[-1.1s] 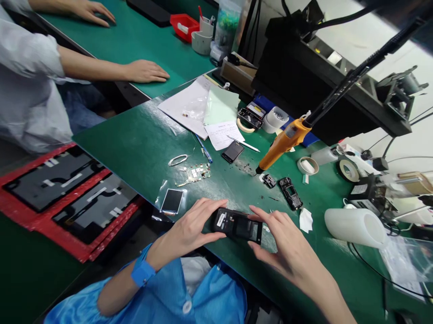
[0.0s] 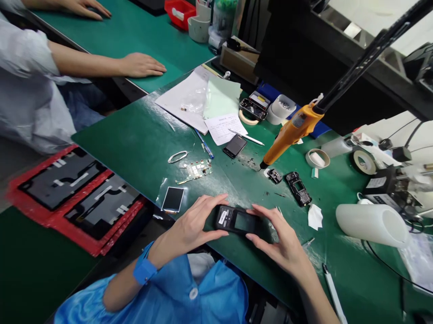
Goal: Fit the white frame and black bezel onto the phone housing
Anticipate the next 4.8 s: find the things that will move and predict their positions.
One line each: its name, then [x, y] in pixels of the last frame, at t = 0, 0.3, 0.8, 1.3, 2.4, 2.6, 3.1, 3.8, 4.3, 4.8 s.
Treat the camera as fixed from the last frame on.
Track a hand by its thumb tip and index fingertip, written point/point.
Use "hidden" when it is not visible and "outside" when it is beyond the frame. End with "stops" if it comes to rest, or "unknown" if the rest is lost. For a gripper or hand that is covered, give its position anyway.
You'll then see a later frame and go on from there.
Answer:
left hand: [226, 229]/[228, 194] [226, 229]/[229, 193] [226, 229]/[229, 195] [226, 230]/[232, 198] [224, 227]/[234, 220] [224, 228]/[235, 218] [225, 227]/[234, 218] [219, 224]/[234, 218] [230, 233]/[236, 222] [234, 243]/[240, 230]
right hand: [250, 232]/[252, 206] [248, 231]/[251, 205] [249, 232]/[251, 204] [249, 233]/[251, 204] [251, 234]/[247, 210] [251, 234]/[248, 209] [252, 234]/[247, 209] [258, 225]/[257, 212] [253, 218]/[253, 218] [251, 216]/[253, 222]

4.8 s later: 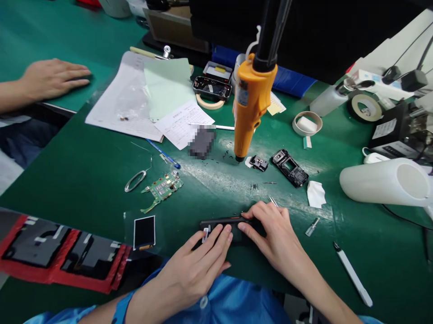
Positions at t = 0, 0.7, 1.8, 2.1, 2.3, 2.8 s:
left hand: [226, 256]/[231, 238] [230, 263]/[233, 240] [214, 250]/[231, 236] [218, 257]/[230, 238] [231, 271]/[233, 239] [230, 274]/[234, 240]
right hand: [239, 220]/[244, 224] [240, 229]/[243, 223] [239, 215]/[242, 215] [238, 230]/[247, 218] [239, 236]/[245, 219] [236, 226]/[236, 215]

